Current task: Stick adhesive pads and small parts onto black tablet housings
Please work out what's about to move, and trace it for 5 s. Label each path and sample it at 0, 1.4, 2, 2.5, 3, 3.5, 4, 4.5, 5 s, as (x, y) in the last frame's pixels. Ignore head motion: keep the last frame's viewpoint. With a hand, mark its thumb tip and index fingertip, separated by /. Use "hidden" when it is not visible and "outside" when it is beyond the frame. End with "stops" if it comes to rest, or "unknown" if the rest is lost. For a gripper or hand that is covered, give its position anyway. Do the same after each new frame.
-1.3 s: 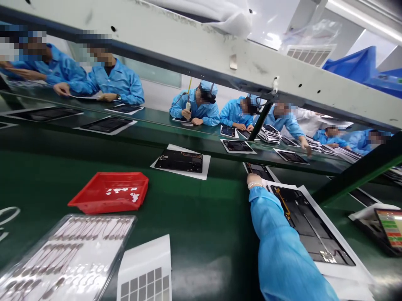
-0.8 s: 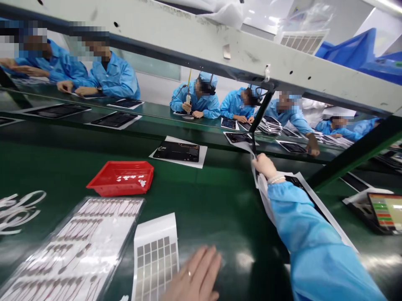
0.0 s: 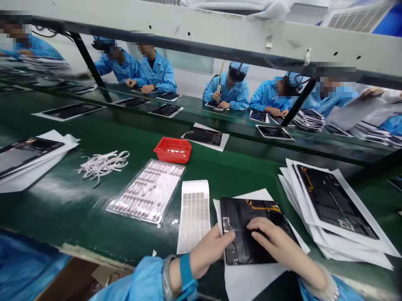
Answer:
small gray adhesive pad: hidden (220, 199) (225, 236) (224, 236) (224, 235) hidden hidden hidden (226, 236)
left hand: (237, 236)/(238, 226) (205, 202)/(208, 191) (220, 256)/(225, 250) (220, 252)/(224, 248) (219, 255)/(224, 250) (224, 258)/(225, 247) (223, 256)/(225, 243) (224, 258)/(226, 246) (153, 198)/(154, 197)
right hand: (254, 232)/(248, 231) (222, 199)/(222, 204) (231, 232)/(230, 239) (230, 231)/(230, 239) (230, 231)/(231, 238) (243, 221)/(240, 221) (243, 221)/(241, 224) (243, 221)/(240, 226) (240, 225)/(240, 228)

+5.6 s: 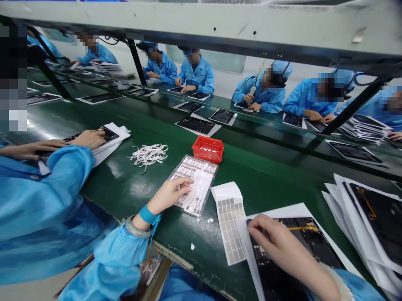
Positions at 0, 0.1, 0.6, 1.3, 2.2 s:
black tablet housing on white liner: (296, 261) (296, 261) (296, 261) (296, 261) (281, 247)
small round wired part: (192, 182) (192, 183) (190, 187) (232, 213) (338, 272)
left hand: (191, 188)/(193, 187) (190, 184)/(192, 184) (186, 186)/(190, 186) (226, 211)/(231, 208) outside/(297, 291)
right hand: (251, 227)/(251, 237) (232, 218)/(230, 224) (191, 189)/(190, 196) (233, 213)/(236, 221) (337, 284)/(338, 292)

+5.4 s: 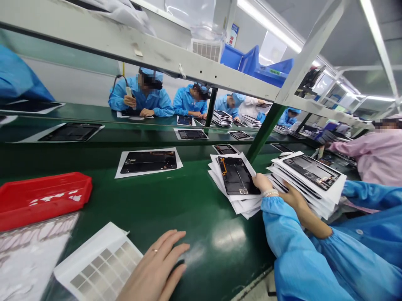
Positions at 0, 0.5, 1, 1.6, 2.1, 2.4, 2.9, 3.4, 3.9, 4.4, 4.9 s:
black tablet housing on white liner: (237, 175) (200, 217) (184, 249) stops
white sheet of gray adhesive pads: (104, 268) (104, 268) (104, 290) (110, 291) (111, 298) (116, 297) (113, 300) outside stops
small gray adhesive pad: hidden hidden hidden hidden hidden hidden hidden (163, 263) (162, 276) stops
left hand: (181, 268)/(188, 248) (165, 273)/(167, 240) (90, 272)/(85, 257) (102, 257)/(103, 263) (105, 264)/(102, 260) (110, 270)/(107, 264) (105, 265)/(105, 271) (159, 300)/outside (151, 300)/(158, 291) (151, 300)/(158, 291) outside/(159, 299)
right hand: (252, 171)/(252, 172) (208, 229)/(209, 222) outside (112, 252)/(112, 250) (142, 236)/(142, 236) (112, 261)/(116, 258) (116, 263)/(120, 267) (167, 253)/(169, 261) (164, 266)/(165, 274) (165, 265)/(166, 275) (167, 260)/(168, 268)

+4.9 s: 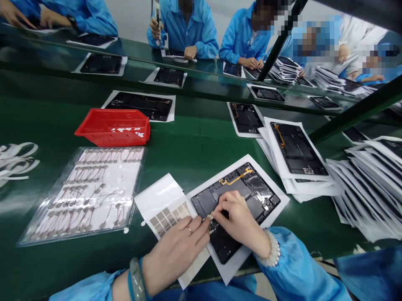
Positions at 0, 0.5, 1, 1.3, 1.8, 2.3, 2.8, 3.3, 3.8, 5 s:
small round wired part: hidden hidden hidden hidden hidden hidden hidden (97, 186) (94, 217) (225, 227)
left hand: (201, 237)/(208, 233) (212, 237)/(213, 228) (211, 236)/(209, 219) (211, 236)/(212, 227) (211, 239)/(208, 227) (128, 215)/(132, 214) (101, 195)/(99, 199) (102, 189)/(105, 194) (78, 224)/(91, 216) (223, 232)/(223, 221)
right hand: (215, 209)/(216, 215) (228, 196)/(224, 196) (229, 197)/(225, 198) (229, 197)/(225, 199) (226, 198)/(225, 200) (227, 200)/(226, 200) (218, 202)/(219, 202) (130, 217)/(135, 211) (84, 226)/(103, 225) (233, 225)/(230, 231)

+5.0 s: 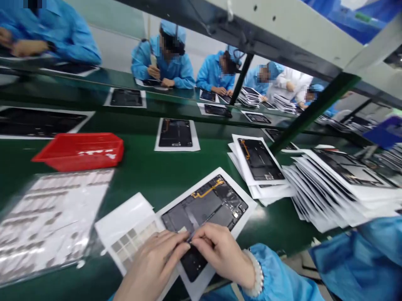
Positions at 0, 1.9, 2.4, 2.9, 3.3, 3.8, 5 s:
black tablet housing on white liner: (206, 219) (212, 120) (179, 135) stops
black tablet housing on white liner: (175, 133) (175, 133) (175, 133) (173, 134) (218, 201) (210, 202) (210, 202)
white sheet of gray adhesive pads: (133, 242) (133, 242) (133, 242) (132, 240) (140, 255) (142, 252) (142, 248)
small gray adhesive pad: hidden hidden hidden hidden hidden (145, 225) (193, 218)
right hand: (197, 237)/(195, 244) (239, 119)/(240, 121) (171, 131)/(174, 131) (187, 137)/(186, 131) (228, 229)/(229, 227) (146, 232)/(143, 235) (196, 212)/(197, 218)

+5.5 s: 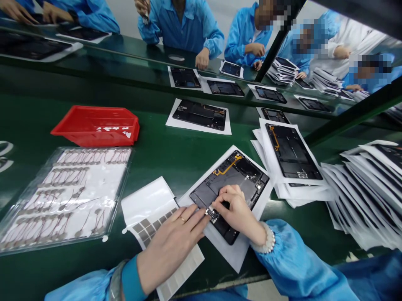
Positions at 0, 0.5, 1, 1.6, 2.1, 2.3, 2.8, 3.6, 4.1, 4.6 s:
small round wired part: hidden hidden hidden hidden hidden hidden hidden hidden (72, 236) (120, 222)
left hand: (202, 227)/(208, 217) (206, 231)/(213, 219) (217, 245)/(216, 218) (216, 240)/(214, 216) (212, 223)/(211, 217) (213, 222)/(210, 216) (217, 246)/(212, 221) (46, 224)/(71, 216) (38, 257)/(64, 240) (69, 229)/(84, 202)
right hand: (214, 202)/(214, 209) (214, 201)/(216, 209) (225, 191)/(222, 191) (225, 191)/(223, 195) (225, 190)/(223, 194) (225, 191)/(223, 195) (225, 192)/(222, 196) (134, 214)/(141, 210) (82, 237)/(88, 243) (119, 226)/(126, 231)

